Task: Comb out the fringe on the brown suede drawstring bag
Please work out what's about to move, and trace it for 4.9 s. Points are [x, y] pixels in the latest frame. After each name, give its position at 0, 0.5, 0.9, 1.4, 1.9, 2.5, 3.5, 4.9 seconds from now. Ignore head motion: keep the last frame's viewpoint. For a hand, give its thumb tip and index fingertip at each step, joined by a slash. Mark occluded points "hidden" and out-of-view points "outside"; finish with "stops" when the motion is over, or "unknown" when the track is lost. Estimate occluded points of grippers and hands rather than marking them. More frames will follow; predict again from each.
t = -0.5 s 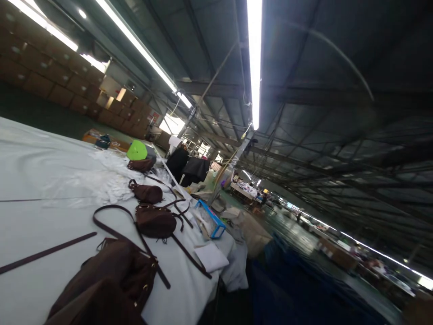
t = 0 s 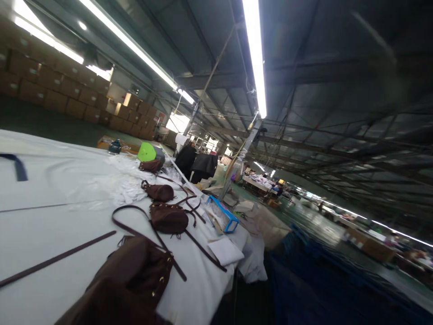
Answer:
light gray plastic comb: hidden outside outside [172, 289] outside outside outside hidden

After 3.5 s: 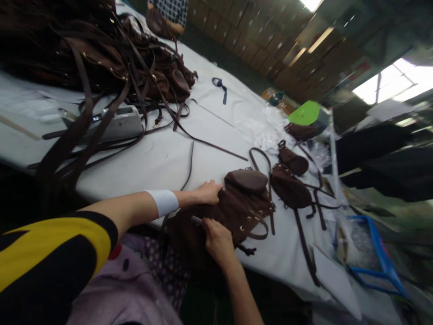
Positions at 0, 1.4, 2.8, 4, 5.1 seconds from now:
brown suede fringed drawstring bag: [196, 233] [206, 238] [195, 228] [191, 235] [192, 242]
light gray plastic comb: [198, 221] [180, 271] [198, 209] [215, 213] [223, 247]
left hand: [215, 200]/[219, 191] [227, 224]/[237, 209] [207, 194]/[206, 182] [215, 199]/[223, 197] [215, 229]/[222, 221]
right hand: [208, 229]/[200, 223] [179, 273]/[183, 282] [198, 218]/[194, 217] [219, 224]/[217, 213] [231, 262]/[227, 246]

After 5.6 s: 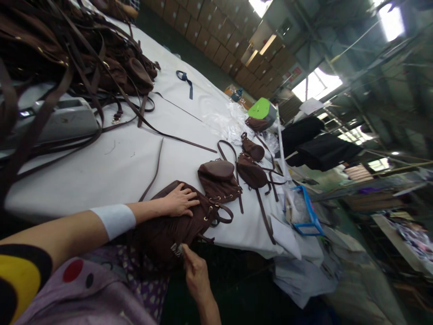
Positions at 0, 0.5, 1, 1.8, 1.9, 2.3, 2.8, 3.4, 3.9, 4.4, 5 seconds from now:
brown suede fringed drawstring bag: [170, 227] [173, 227] [173, 234] [176, 212] [176, 212] [177, 213] [176, 217] [176, 221] [177, 212] [176, 211] [180, 215]
light gray plastic comb: [177, 250] [198, 257] [201, 262] [205, 229] [206, 228] [199, 235] [189, 247] [196, 255] [191, 244] [198, 215] [188, 228]
left hand: [193, 214]/[199, 205] [193, 225]/[209, 217] [205, 227]/[201, 229] [182, 223]/[183, 223] [181, 227]/[182, 226] [180, 222]/[182, 223] [175, 238]/[197, 221] [204, 232]/[197, 228] [203, 211]/[200, 209] [177, 218]/[184, 219] [173, 231]/[194, 214]
right hand: [188, 255]/[182, 242] [200, 249]/[198, 234] [203, 259]/[201, 243] [209, 219]/[213, 211] [209, 217]/[213, 208] [181, 234]/[181, 217] [186, 248]/[186, 230] [201, 256]/[189, 244] [198, 232]/[197, 223] [200, 219]/[199, 206] [185, 226]/[183, 220]

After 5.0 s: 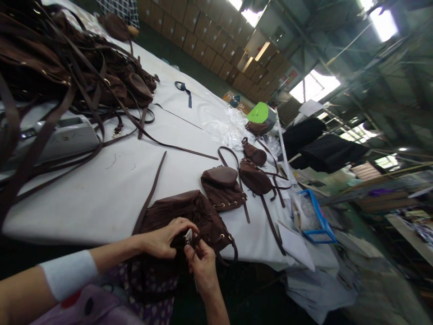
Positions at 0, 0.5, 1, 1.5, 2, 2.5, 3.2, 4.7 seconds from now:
brown suede fringed drawstring bag: [181, 231] [181, 235] [181, 226] [178, 231] [173, 232] [171, 230] [175, 231] [170, 228]
light gray plastic comb: [190, 246] [190, 256] [201, 278] [202, 259] [191, 249] [169, 272] [198, 276] [192, 224]
left hand: [174, 249]/[196, 230] [204, 241]/[199, 240] [208, 223]/[207, 226] [192, 209]/[191, 219] [206, 216]/[205, 227] [202, 236]/[211, 218] [210, 243]/[196, 250] [182, 195]/[184, 195]
right hand: [187, 244]/[184, 237] [179, 266]/[182, 245] [196, 294]/[190, 266] [205, 241]/[203, 239] [194, 249]/[186, 237] [175, 275]/[171, 274] [201, 265]/[192, 274] [200, 230]/[195, 220]

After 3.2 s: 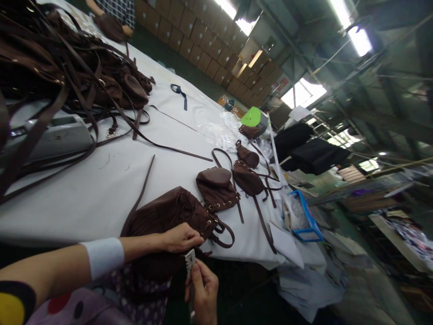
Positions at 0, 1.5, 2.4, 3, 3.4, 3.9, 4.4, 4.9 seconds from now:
light gray plastic comb: [191, 273] [186, 223] [179, 272] [191, 230] [173, 222] [161, 235] [181, 250] [183, 249]
left hand: [203, 240]/[190, 248] [177, 195]/[179, 195] [175, 193]/[183, 188] [173, 224]/[171, 224] [173, 221]/[171, 226] [170, 203]/[176, 203] [178, 194]/[177, 196] [187, 204]/[186, 203]
right hand: [194, 262]/[185, 271] [193, 229]/[189, 219] [180, 264]/[177, 252] [193, 219]/[193, 214] [175, 226]/[172, 209] [163, 236]/[159, 227] [183, 236]/[182, 229] [189, 234]/[189, 232]

